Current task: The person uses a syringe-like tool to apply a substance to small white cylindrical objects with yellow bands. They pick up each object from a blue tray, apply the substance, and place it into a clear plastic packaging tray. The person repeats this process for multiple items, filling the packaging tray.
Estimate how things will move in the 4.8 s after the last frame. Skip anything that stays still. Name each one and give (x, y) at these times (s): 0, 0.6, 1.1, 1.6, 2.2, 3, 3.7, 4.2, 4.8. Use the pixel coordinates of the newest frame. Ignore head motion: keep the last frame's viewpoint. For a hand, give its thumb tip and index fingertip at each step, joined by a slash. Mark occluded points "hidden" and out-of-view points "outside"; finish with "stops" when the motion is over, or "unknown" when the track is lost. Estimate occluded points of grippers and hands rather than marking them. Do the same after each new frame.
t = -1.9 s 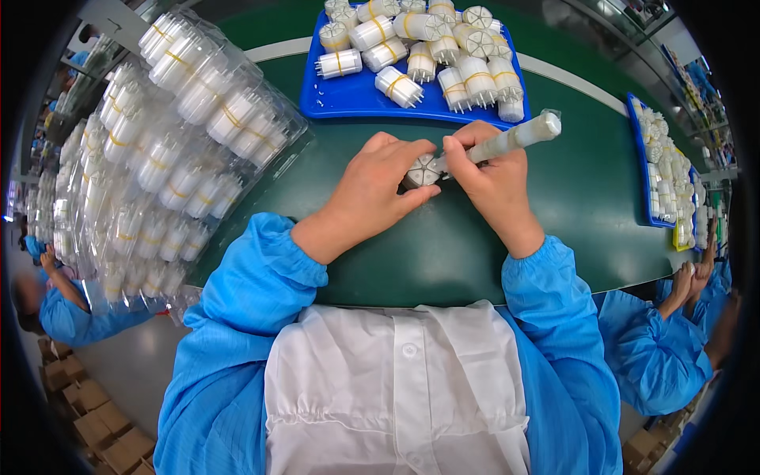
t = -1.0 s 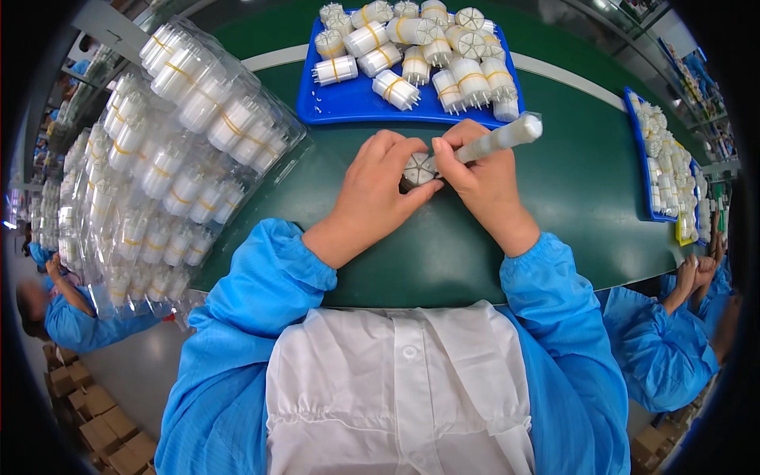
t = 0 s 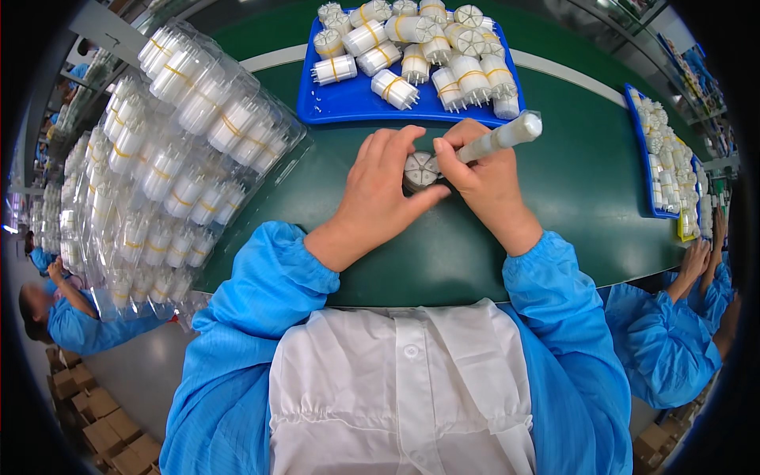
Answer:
syringe-like applicator: (489, 141) (489, 138) (514, 130) (522, 130) (517, 138) (505, 137) stops
white cylindrical bundle with yellow band: (422, 170) (421, 171) (385, 157) (348, 145) stops
white cylindrical bundle with yellow band: (394, 89) (394, 89) (394, 89) (415, 84) (434, 159) (436, 164) stops
left hand: (425, 185)/(419, 128) (429, 189)/(427, 143) (374, 115)/(383, 92) (404, 100)/(421, 65) (438, 174)/(436, 135) (443, 181)/(444, 139) (435, 179)/(435, 128) (434, 178)/(438, 126) (447, 189)/(447, 134)
right hand: (434, 144)/(446, 150) (436, 144)/(442, 150) (461, 125)/(465, 137) (469, 126)/(472, 133) (464, 135)/(471, 144) (455, 137)/(463, 144) stops

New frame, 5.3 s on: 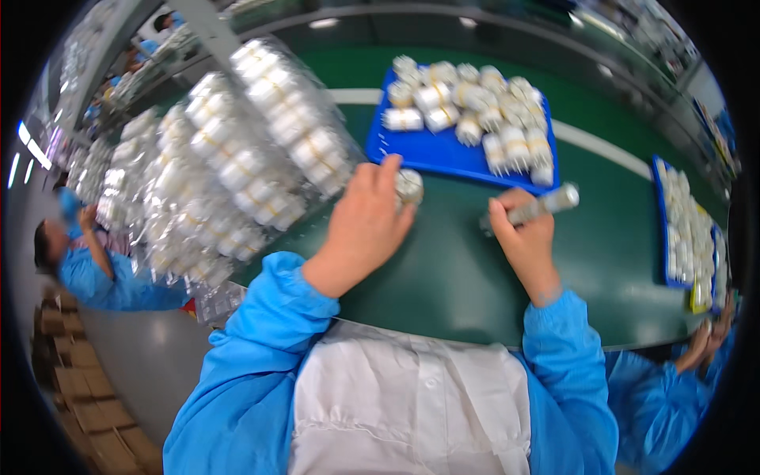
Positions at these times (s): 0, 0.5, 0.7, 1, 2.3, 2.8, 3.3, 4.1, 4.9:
syringe-like applicator: (531, 209) (539, 214) (540, 219) (534, 216) (509, 226) (497, 221) (554, 208) (540, 213) (534, 210)
white cylindrical bundle with yellow band: (408, 186) (358, 185) (165, 129) hidden hidden hidden hidden hidden hidden
white cylindrical bundle with yellow band: (427, 225) (347, 233) (171, 172) hidden hidden hidden hidden hidden hidden
white cylindrical bundle with yellow band: (474, 97) (474, 97) (474, 97) (474, 97) (474, 97) (471, 155) (464, 219) stops
left hand: (408, 206)/(397, 157) (347, 198)/(336, 157) (156, 142)/(153, 121) (145, 145)/(132, 144) (140, 157)/(146, 136) (477, 108)/(500, 87) (465, 235)/(474, 192) (467, 244)/(474, 197) (462, 237)/(470, 190)
right hand: (492, 205)/(498, 213) (502, 209)/(506, 220) (503, 214)/(508, 224) (498, 212)/(503, 221) (472, 222)/(483, 227) (470, 221)/(480, 226) (501, 200)/(505, 209) (490, 206)/(496, 212) (487, 205)/(492, 214)

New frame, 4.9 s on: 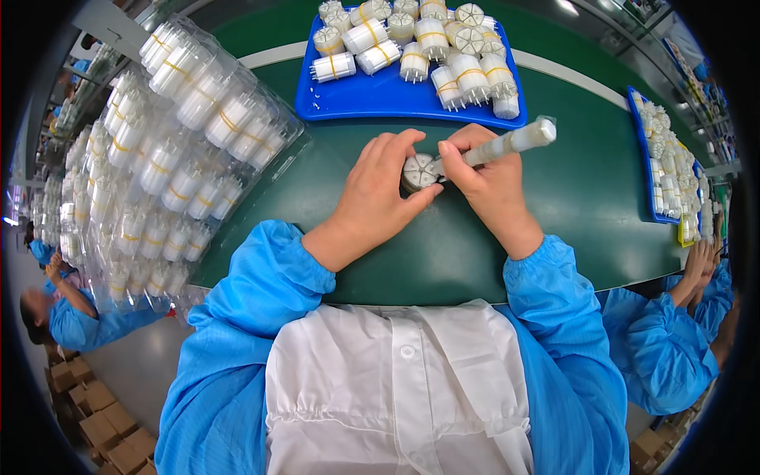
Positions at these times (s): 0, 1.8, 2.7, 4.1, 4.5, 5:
syringe-like applicator: (499, 146) (495, 148) (514, 137) (511, 139) (516, 143) (511, 138)
white cylindrical bundle with yellow band: (419, 172) (342, 146) stops
white cylindrical bundle with yellow band: (365, 36) hidden (432, 159) (434, 165) stops
left hand: (418, 188)/(417, 133) (369, 42)/(373, 21) (440, 181)/(435, 138) (441, 184)/(439, 132) (434, 181)/(435, 128) (435, 183)/(435, 127)
right hand: (440, 147)/(448, 156) (446, 146)/(454, 155) (460, 135)/(465, 142) stops

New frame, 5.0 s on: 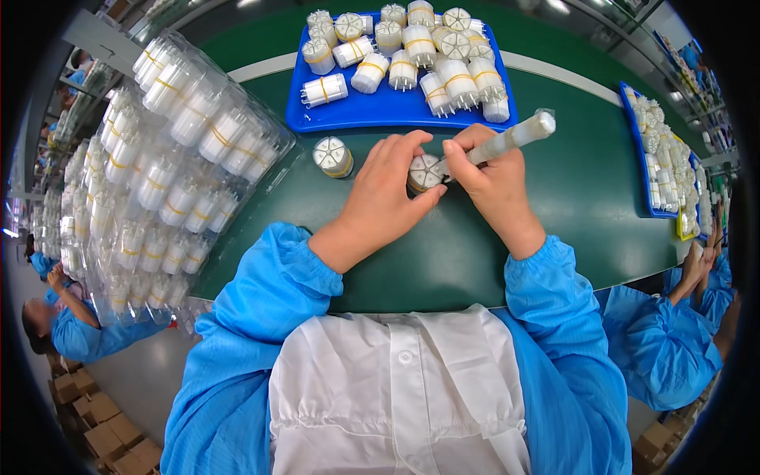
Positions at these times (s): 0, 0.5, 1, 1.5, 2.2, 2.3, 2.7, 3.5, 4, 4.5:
syringe-like applicator: (501, 142) (496, 144) (489, 154) (491, 153) (491, 158) (493, 161) (483, 169) (497, 154) (512, 149) (497, 155)
white cylindrical bundle with yellow band: (332, 157) (332, 157) (332, 157) (275, 192) hidden hidden hidden hidden hidden hidden
white cylindrical bundle with yellow band: (425, 173) (425, 175) (319, 186) (277, 244) hidden hidden hidden hidden hidden hidden
white cylindrical bundle with yellow band: (323, 90) (323, 90) (323, 90) (323, 90) (323, 90) (323, 90) (323, 90) (379, 139) (418, 174) (423, 179)
left hand: (427, 190)/(425, 134) (431, 194)/(433, 140) (333, 189)/(309, 136) (273, 208)/(241, 161) (79, 216)/(73, 216) (76, 218)/(78, 212) (89, 216)/(87, 190) (372, 161)/(372, 115) (434, 198)/(425, 152) (432, 193)/(424, 149)
right hand: (446, 145)/(453, 152) (444, 146)/(450, 151) (434, 156)/(446, 164) (450, 156)/(459, 167) (450, 160)/(459, 171) (449, 162)/(459, 172) (436, 169)/(447, 177) (443, 154)/(453, 159) (449, 146)/(455, 152) (441, 152)/(451, 158)

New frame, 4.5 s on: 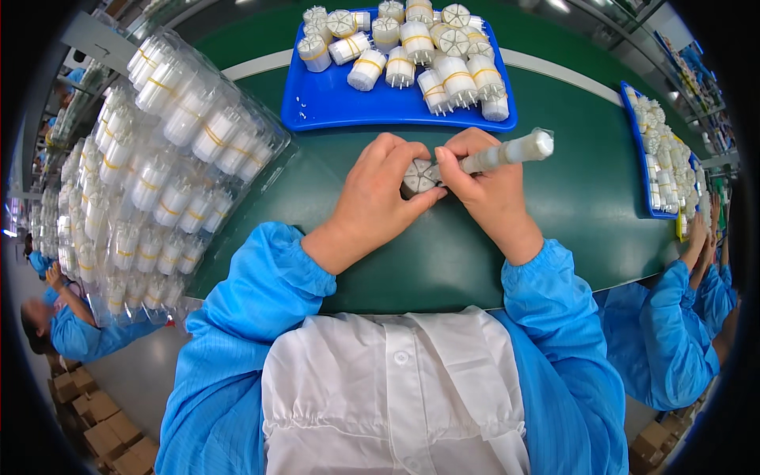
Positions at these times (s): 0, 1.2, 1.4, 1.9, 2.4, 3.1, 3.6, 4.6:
syringe-like applicator: (496, 156) (513, 144) (504, 145) (508, 145) (521, 139) (461, 150) (534, 135) (511, 142)
white cylindrical bundle with yellow band: (420, 178) (421, 168) (423, 173) (421, 170) (384, 155) (344, 148) stops
white cylindrical bundle with yellow band: (366, 70) (366, 70) (366, 70) (366, 70) (366, 70) (364, 70) (423, 170) (431, 175)
left hand: (430, 192)/(422, 148) (423, 186)/(422, 130) (428, 192)/(428, 133) (424, 191)/(427, 130) (388, 173)/(393, 120) (362, 85)/(356, 54) (420, 189)/(420, 144) (434, 194)/(429, 136)
right hand: (439, 151)/(449, 158) (450, 139)/(456, 150) (447, 143)/(452, 150) (446, 141)/(452, 149) (456, 132)/(462, 144) (432, 149)/(446, 155) (475, 127)/(473, 138) (454, 141)/(461, 151)

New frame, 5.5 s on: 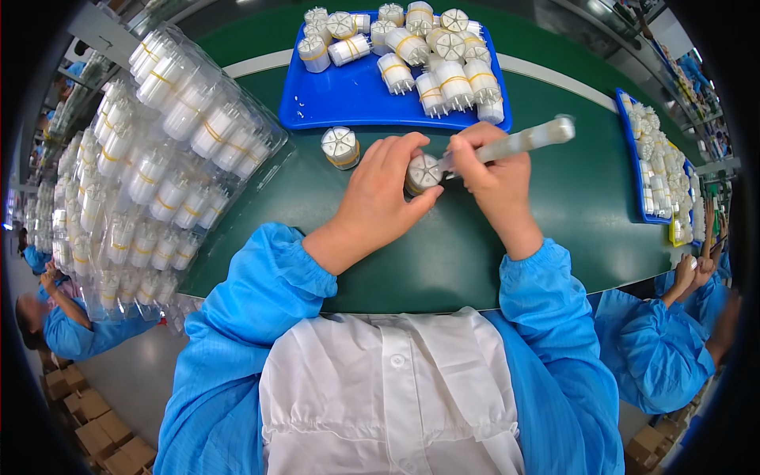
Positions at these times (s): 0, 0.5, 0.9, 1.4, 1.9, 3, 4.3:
syringe-like applicator: (511, 144) (502, 146) (497, 145) (496, 149) (493, 151) (483, 167) (479, 170)
white cylindrical bundle with yellow band: (341, 147) (341, 147) (341, 147) (341, 147) (312, 158) hidden hidden
white cylindrical bundle with yellow band: (423, 173) (422, 171) (427, 173) (326, 185) hidden hidden hidden
left hand: (423, 189)/(422, 135) (423, 188)/(420, 134) (432, 190)/(430, 138) (342, 193)/(323, 141) (327, 175)/(297, 139) (136, 170)/(143, 80) (174, 90)/(180, 50)
right hand: (451, 141)/(457, 151) (445, 145)/(452, 153) (441, 147)/(448, 153) (442, 148)/(451, 156) (450, 151)/(457, 162) (436, 164)/(447, 173) (432, 169)/(443, 176)

